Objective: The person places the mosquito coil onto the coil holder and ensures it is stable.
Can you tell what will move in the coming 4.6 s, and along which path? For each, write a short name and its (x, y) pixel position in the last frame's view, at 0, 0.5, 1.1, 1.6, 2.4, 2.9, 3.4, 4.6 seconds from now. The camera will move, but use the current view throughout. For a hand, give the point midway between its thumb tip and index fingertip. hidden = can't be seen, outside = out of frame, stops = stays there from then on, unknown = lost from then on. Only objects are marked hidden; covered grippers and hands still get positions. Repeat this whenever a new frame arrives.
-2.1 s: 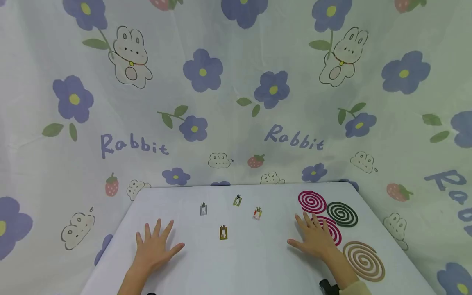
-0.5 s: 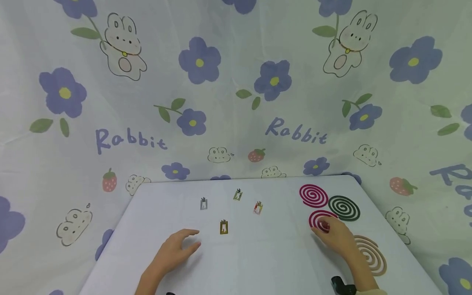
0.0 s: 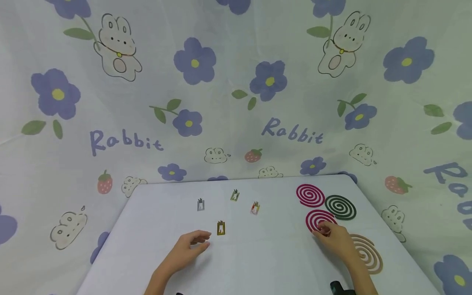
magenta spiral mosquito coil: (322, 222) (322, 222) (322, 221) (321, 222) (311, 223) (304, 224) (297, 225) (286, 227)
left hand: (205, 242) (218, 239) (236, 236) (245, 236) (254, 236) (259, 237) (263, 237) (267, 233)
right hand: (314, 233) (313, 236) (311, 237) (310, 238) (301, 239) (295, 240) (288, 242) (290, 233)

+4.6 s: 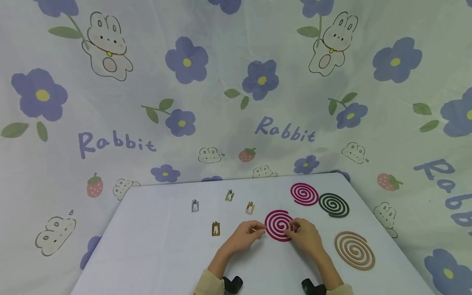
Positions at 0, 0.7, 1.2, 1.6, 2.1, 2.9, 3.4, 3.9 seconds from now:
magenta spiral mosquito coil: (280, 225) (281, 225) (281, 225) (281, 224) (280, 225) (276, 222) (272, 224) (267, 222)
left hand: (261, 233) (261, 226) (262, 225) (263, 226) (263, 227) (261, 222) (258, 220) (255, 222)
right hand: (284, 232) (290, 231) (290, 232) (289, 235) (287, 234) (283, 230) (277, 228) (272, 228)

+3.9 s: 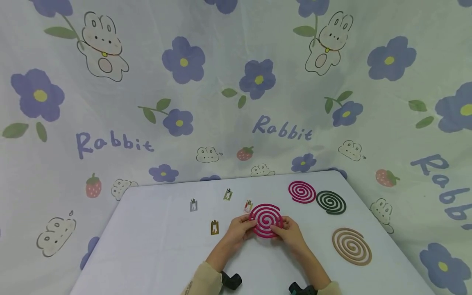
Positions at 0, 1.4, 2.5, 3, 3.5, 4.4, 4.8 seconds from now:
magenta spiral mosquito coil: (265, 220) (252, 212) (250, 196) stops
left hand: (253, 220) (243, 211) (242, 196) stops
right hand: (270, 226) (254, 215) (250, 198) stops

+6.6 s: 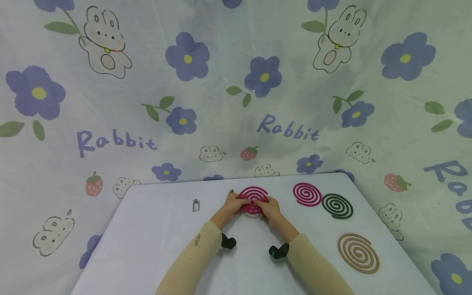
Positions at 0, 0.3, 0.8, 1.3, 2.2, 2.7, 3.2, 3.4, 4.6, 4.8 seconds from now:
left hand: (246, 200) (246, 200) (246, 201) (246, 201) (245, 200) (245, 200) (245, 201) (243, 201) (243, 219) (243, 221)
right hand: (254, 202) (254, 202) (254, 202) (254, 201) (254, 201) (256, 200) (255, 201) (256, 201) (263, 213) (264, 218)

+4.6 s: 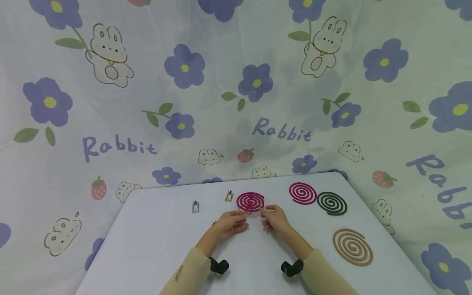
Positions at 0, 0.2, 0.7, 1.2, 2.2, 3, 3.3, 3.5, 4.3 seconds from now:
left hand: (241, 218) (241, 219) (239, 225) (248, 223) (261, 225) (271, 223) (276, 224) stops
right hand: (259, 211) (260, 215) (276, 216) (291, 204) (301, 204) (302, 205) (301, 205) (302, 206) (296, 212)

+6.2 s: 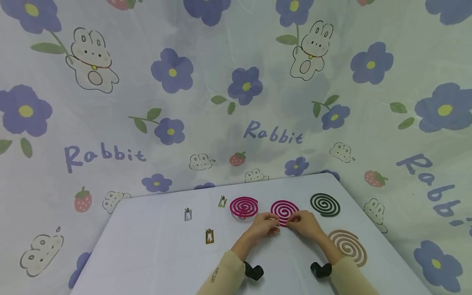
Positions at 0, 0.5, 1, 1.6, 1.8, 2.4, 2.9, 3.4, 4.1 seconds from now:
magenta spiral mosquito coil: (285, 213) (285, 213) (285, 213) (286, 212) (288, 213) (288, 214) (286, 217) (280, 220) (266, 225)
left hand: (275, 222) (272, 219) (270, 215) (271, 216) (272, 216) (272, 212) (274, 215) (268, 218) (255, 222)
right hand: (285, 226) (292, 214) (292, 214) (293, 214) (295, 213) (298, 212) (296, 214) (287, 219) (270, 224)

